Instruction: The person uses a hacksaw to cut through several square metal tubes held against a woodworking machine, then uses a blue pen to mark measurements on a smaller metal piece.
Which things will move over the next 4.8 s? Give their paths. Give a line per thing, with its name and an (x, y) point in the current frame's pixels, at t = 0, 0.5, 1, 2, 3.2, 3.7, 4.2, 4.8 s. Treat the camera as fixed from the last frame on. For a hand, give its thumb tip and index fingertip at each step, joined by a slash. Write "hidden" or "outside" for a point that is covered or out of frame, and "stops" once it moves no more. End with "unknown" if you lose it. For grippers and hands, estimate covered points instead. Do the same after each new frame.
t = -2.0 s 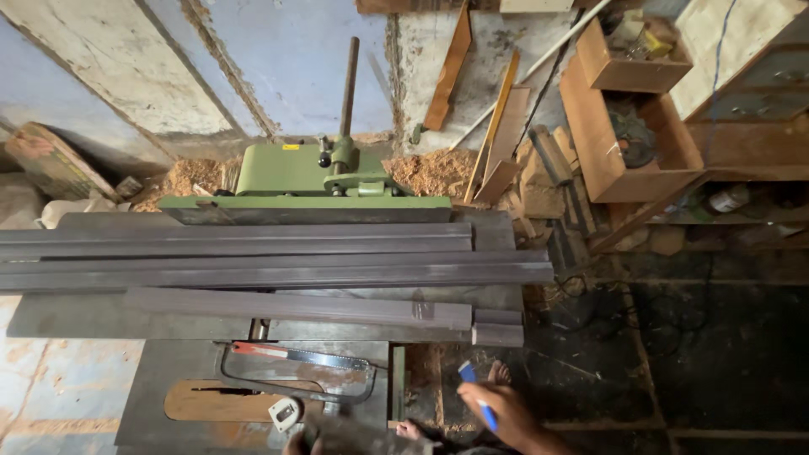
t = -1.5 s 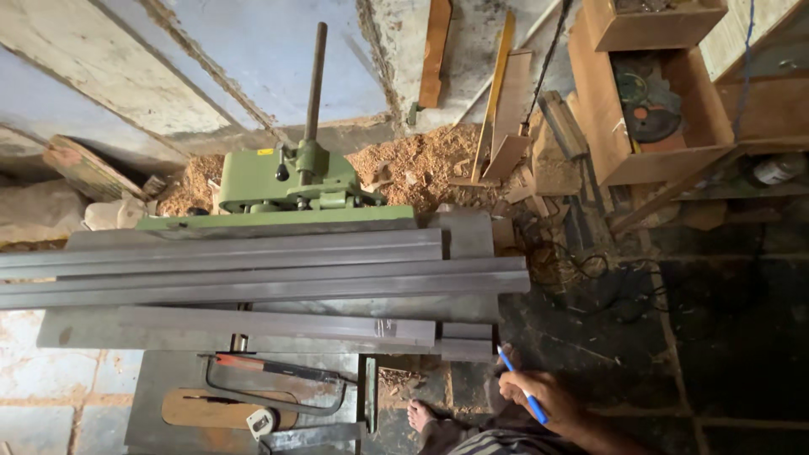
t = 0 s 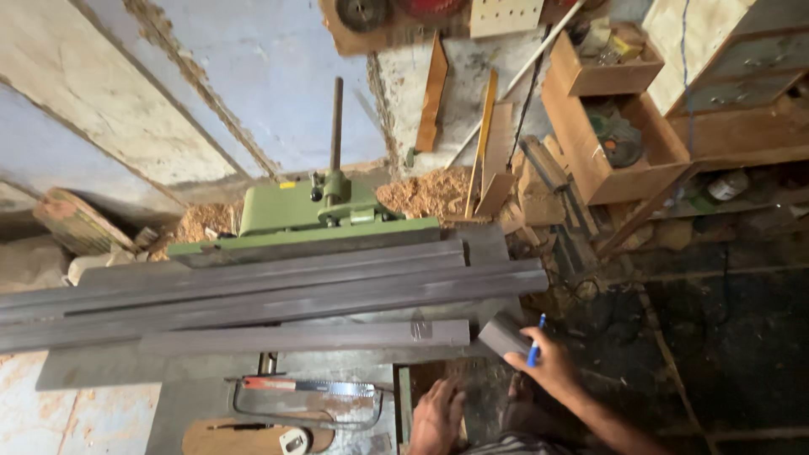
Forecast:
blue pen: (537, 340) (576, 341) (580, 269) (551, 249) (574, 236) (588, 295) (586, 259) (555, 246)
short gray profile offcut: (506, 337) (536, 339) (554, 277) (535, 262) (551, 257) (548, 290) (565, 278) (545, 273)
left hand: (460, 395)/(455, 382) (522, 347)/(511, 329) (535, 310)/(539, 309) (538, 298)/(512, 275) (543, 288)/(548, 287) (524, 294)/(525, 293) (556, 303)/(543, 304) (553, 296)/(535, 299)
right hand: (508, 360)/(521, 333) (545, 369)/(555, 330) (564, 304)/(560, 256) (552, 288)/(531, 245) (566, 276)/(553, 238) (581, 328)/(576, 300) (580, 277)/(567, 268) (562, 267)/(541, 256)

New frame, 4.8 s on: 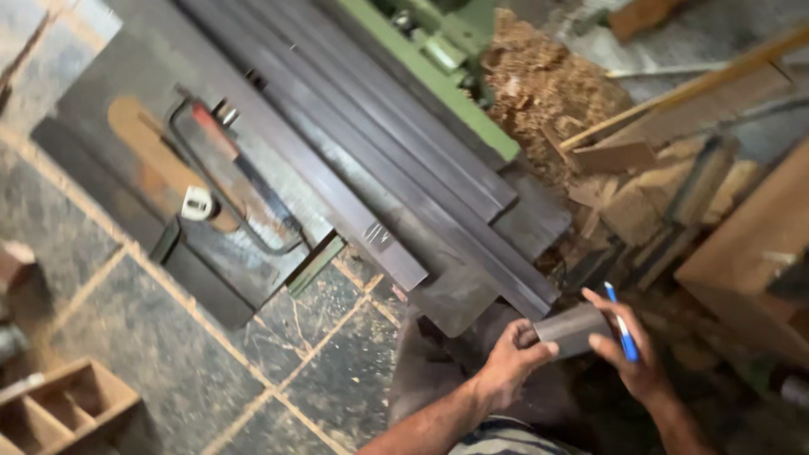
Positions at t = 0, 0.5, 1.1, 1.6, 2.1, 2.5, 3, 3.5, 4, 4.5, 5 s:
blue pen: (621, 322) (564, 348) (552, 343) (543, 348) (553, 324) (509, 285) (421, 328) (423, 334) (421, 336) (437, 319) (556, 353)
short gray profile offcut: (571, 331) (516, 335) (506, 333) (505, 349) (499, 354) (500, 351) (488, 358) (493, 360) (493, 360) (495, 356) (493, 365)
left hand: (550, 348)/(534, 325) (487, 341)/(506, 315) (479, 330)/(494, 316) (473, 334)/(482, 332) (466, 339)/(477, 338) (468, 335)/(477, 334) (448, 332)/(460, 323) (451, 337)/(464, 330) (447, 336)/(462, 328) (459, 340)/(471, 335) (451, 337)/(463, 340)
right hand: (595, 345)/(593, 310) (522, 371)/(541, 329) (525, 357)/(528, 326) (520, 366)/(519, 334) (540, 329)/(534, 310) (493, 304)/(492, 301) (438, 336)/(438, 330) (440, 339)/(439, 334) (435, 339)/(439, 335) (451, 335)/(459, 329) (544, 372)/(532, 353)

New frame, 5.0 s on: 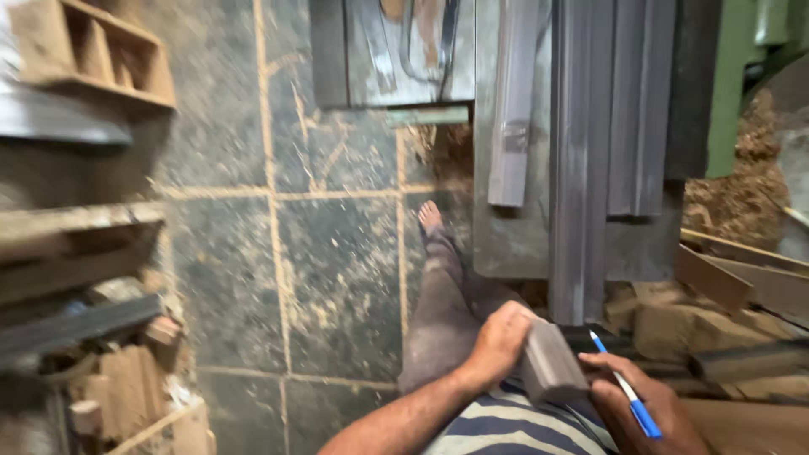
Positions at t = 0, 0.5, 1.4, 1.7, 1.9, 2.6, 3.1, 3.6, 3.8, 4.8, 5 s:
blue pen: (624, 384) (660, 270) (545, 376) (560, 427) (571, 448) outside (587, 437) (662, 384) (666, 382) (609, 380) (553, 391)
short gray profile offcut: (554, 363) (614, 240) (650, 116) stops
metal try square: (377, 48) (377, 48) (377, 48) (403, 97) (547, 255) (562, 288) (562, 287) (558, 288) (558, 290) (555, 291) (545, 301)
left hand: (524, 315)/(532, 322) (568, 202)/(567, 188) unknown
right hand: (601, 395)/(594, 369) (605, 276)/(647, 237) (529, 357)/(561, 350) (552, 410)/(575, 408) (570, 432)/(587, 427) outside/(542, 454) (597, 424)/(597, 415) (664, 371)/(681, 377) (669, 369)/(687, 375) (613, 361)/(620, 362) (559, 376)/(564, 367)

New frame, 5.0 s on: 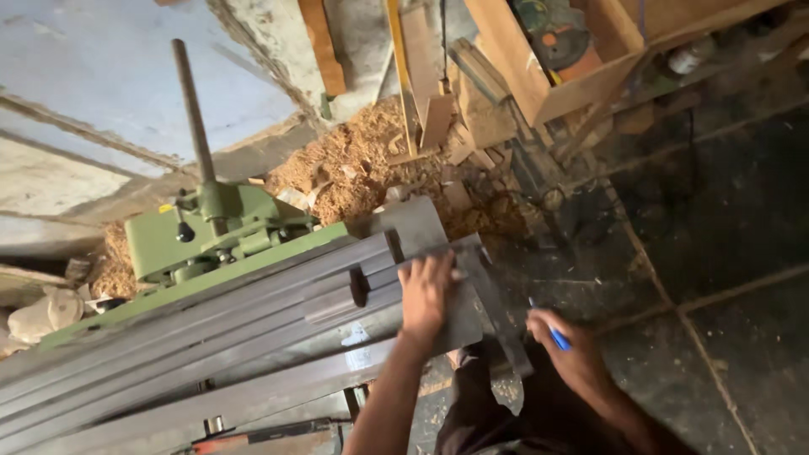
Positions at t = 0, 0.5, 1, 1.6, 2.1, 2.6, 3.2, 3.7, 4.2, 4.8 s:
blue pen: (550, 326) (567, 375) (591, 357) (623, 387) (638, 385) (660, 379) (677, 350) (671, 350) (586, 345) (619, 277)
metal try square: (493, 307) (518, 354) (532, 330) (567, 335) (579, 335) (592, 333) (611, 313) (607, 320) (527, 337) (491, 261)
long gray profile bar: (240, 349) (240, 349) (240, 349) (177, 379) (138, 405) (219, 371) stops
long gray profile bar: (200, 326) (200, 326) (200, 326) (200, 326) (200, 326) (160, 346) (238, 328) (240, 325) (277, 318) (277, 318)
left hand: (448, 275)/(449, 250) (484, 375)/(468, 350) (381, 376)/(348, 333) (492, 266)/(478, 247) (418, 301)/(409, 281) (382, 284)/(374, 245) (504, 258)/(474, 232) (433, 225)/(432, 227) (489, 318)/(485, 309) (475, 308)/(479, 285)
right hand: (533, 326)/(530, 314) (533, 382)/(538, 376) (552, 370)/(562, 363) (552, 357)/(565, 353) (572, 356)/(578, 349) (610, 363)/(614, 355) (632, 357)/(627, 343) (621, 341)/(630, 345) (593, 342)/(597, 340) (603, 307)/(603, 284)

